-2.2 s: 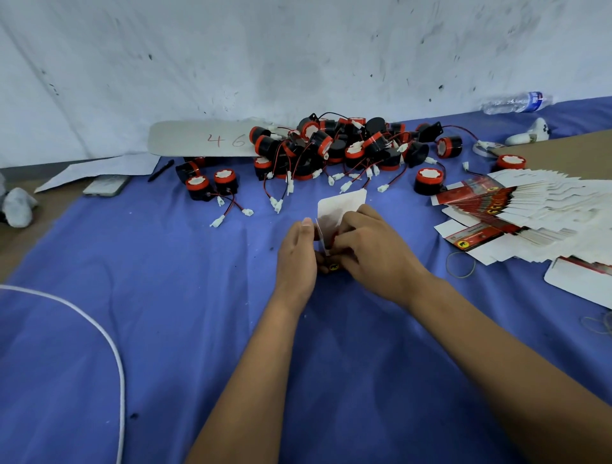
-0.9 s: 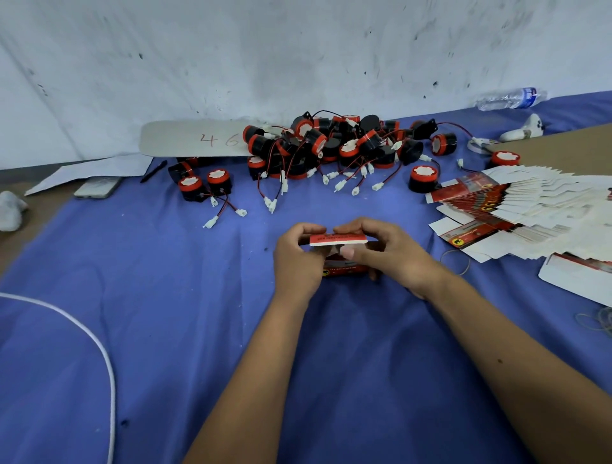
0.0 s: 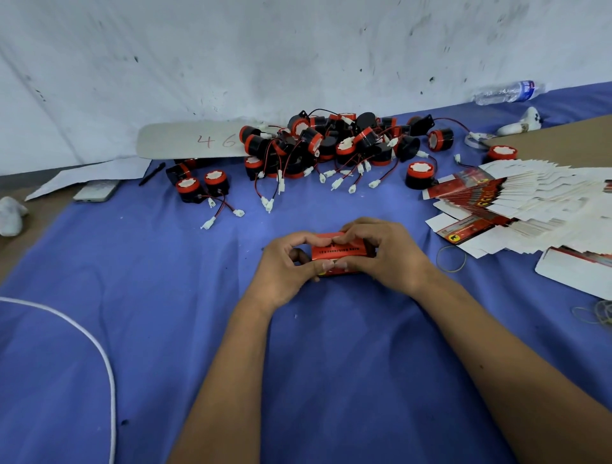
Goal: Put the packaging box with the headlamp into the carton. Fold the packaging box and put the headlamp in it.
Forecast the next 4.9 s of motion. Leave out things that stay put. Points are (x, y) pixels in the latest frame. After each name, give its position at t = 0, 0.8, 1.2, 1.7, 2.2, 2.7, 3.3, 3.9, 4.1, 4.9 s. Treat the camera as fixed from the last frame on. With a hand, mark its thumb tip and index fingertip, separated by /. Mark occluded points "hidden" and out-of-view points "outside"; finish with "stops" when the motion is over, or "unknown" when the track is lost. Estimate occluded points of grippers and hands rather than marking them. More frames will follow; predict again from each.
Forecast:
red and white packaging box: (339, 255) (334, 251) (329, 249) (335, 251) (340, 249) (341, 249) (443, 236) hidden hidden hidden
left hand: (331, 263)/(329, 247) (334, 272)/(325, 234) (332, 264)/(321, 226) (326, 257)/(320, 252) (335, 265)/(333, 245) (342, 261)/(346, 246) (431, 240)/(437, 228) outside outside (455, 197)/(440, 184)
right hand: (336, 261)/(337, 241) (336, 251)/(324, 229) (339, 246)/(317, 233) (350, 250)/(345, 247) (366, 249)/(355, 242) (362, 259)/(349, 249) (446, 238)/(440, 217) outside outside (507, 177)/(504, 167)

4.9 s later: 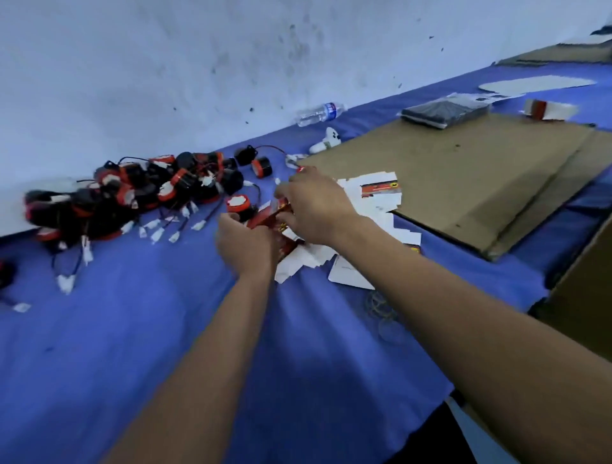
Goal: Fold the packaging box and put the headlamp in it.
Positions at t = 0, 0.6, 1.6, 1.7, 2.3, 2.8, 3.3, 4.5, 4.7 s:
red and white packaging box: (270, 216) (243, 196) (144, 284) (163, 266) (109, 297) (138, 296) (164, 285) (148, 295) (156, 296)
left hand: (252, 230)/(239, 220) (177, 221)/(197, 221) (24, 311)/(58, 301) (66, 331)/(56, 282) (71, 315)/(18, 280) (89, 308)/(74, 274) (96, 311)/(86, 273) (142, 343)/(75, 275) (145, 342)/(93, 284)
right hand: (282, 206)/(282, 196) (246, 166)/(247, 164) (90, 314)/(126, 259) (120, 276)/(121, 277) (85, 298)/(84, 299) (76, 333)/(80, 289) (110, 294)/(98, 320) (101, 296)/(109, 311) (110, 299)/(118, 309)

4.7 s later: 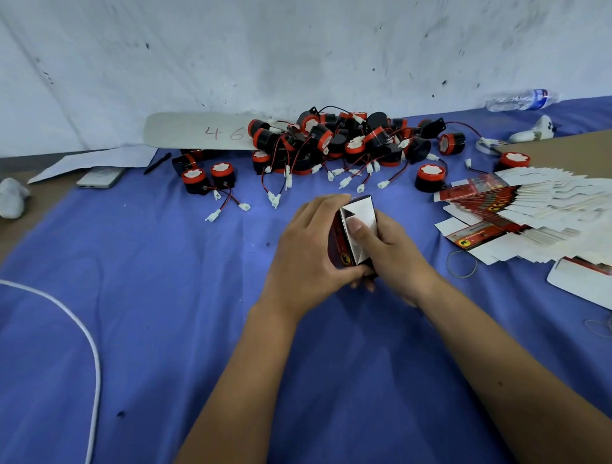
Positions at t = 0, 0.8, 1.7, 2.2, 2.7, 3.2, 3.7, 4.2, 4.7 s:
red and white packaging box: (352, 232) (339, 234) (315, 236) (319, 251) (315, 240) (320, 238) (330, 246) (335, 248) (335, 241)
red and black headlamp: (430, 177) (430, 177) (367, 221) (304, 207) (318, 232) (313, 236) (322, 242) (330, 242) (334, 239)
left hand: (370, 266)/(347, 200) (333, 225)/(325, 212) (288, 228)/(291, 229) (286, 229)/(299, 234) (307, 220)/(311, 229) (314, 229)/(300, 235) (331, 240)/(313, 238) (324, 239)/(320, 232) (333, 233)/(319, 233)
right hand: (349, 218)/(346, 230) (342, 262)/(338, 244) (355, 235)/(372, 220) (298, 227)/(303, 192) (320, 239)/(321, 220) (358, 217)/(351, 221) (317, 230)/(324, 219) (331, 226)/(337, 222) (363, 201)/(352, 204)

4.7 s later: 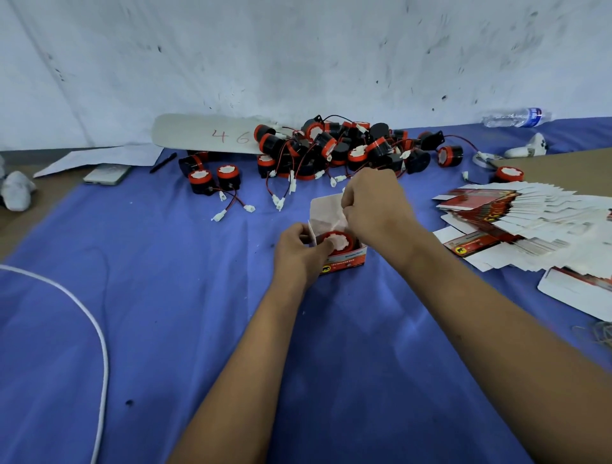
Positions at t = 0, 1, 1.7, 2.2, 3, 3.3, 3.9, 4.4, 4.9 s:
red and white packaging box: (338, 245) (335, 255) (341, 254) (337, 247) (349, 249) (354, 247) (346, 248) (346, 247) (357, 259)
red and black headlamp: (338, 242) hidden hidden hidden hidden (356, 246) hidden hidden hidden
left hand: (336, 237)/(323, 236) (320, 251)/(321, 241) (333, 237)/(330, 236) (330, 256)/(338, 240) (340, 225)/(337, 244) (347, 232)/(341, 239) (337, 228)/(338, 241) (338, 220)/(338, 245) (335, 219)/(340, 247)
right hand: (366, 207)/(356, 210) (321, 240)/(324, 241) (332, 232)/(321, 229) (337, 244)/(329, 241) (347, 242)/(349, 256) (398, 211)/(386, 215) (347, 242)/(349, 243) (346, 249)/(343, 257) (342, 242)/(346, 236)

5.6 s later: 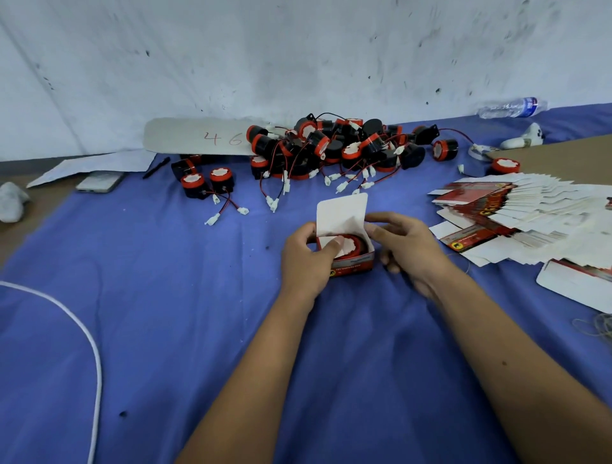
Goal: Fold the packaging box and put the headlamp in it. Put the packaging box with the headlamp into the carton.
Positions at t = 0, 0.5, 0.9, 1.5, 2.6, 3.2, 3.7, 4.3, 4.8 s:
red and white packaging box: (344, 249) (343, 259) (341, 259) (342, 258) (341, 253) (342, 252) (337, 250) outside hidden
left hand: (336, 239)/(335, 230) (323, 252)/(342, 237) (339, 268)/(337, 245) (337, 279)/(333, 233) (323, 243)/(331, 240) (328, 254)/(332, 243) (329, 262)/(329, 256) outside outside
right hand: (367, 226)/(362, 222) (361, 254)/(348, 239) (346, 271)/(343, 244) (345, 257)/(340, 234) (353, 246)/(349, 238) (357, 253)/(347, 243) (349, 262)/(350, 253) outside outside

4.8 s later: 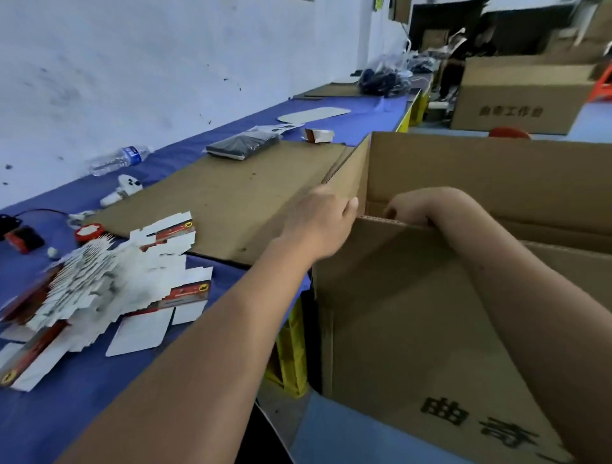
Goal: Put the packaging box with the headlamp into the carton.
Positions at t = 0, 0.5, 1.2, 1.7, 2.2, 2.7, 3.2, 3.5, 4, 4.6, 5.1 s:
red and white packaging box: (21, 298) (21, 298) (22, 315) outside outside outside outside outside outside outside outside
left hand: (351, 197)/(339, 220) (286, 209)/(285, 200) outside outside outside outside outside outside outside outside outside
right hand: (387, 232)/(386, 229) (377, 231)/(375, 235) (2, 321)/(11, 313) outside outside outside outside outside outside outside outside

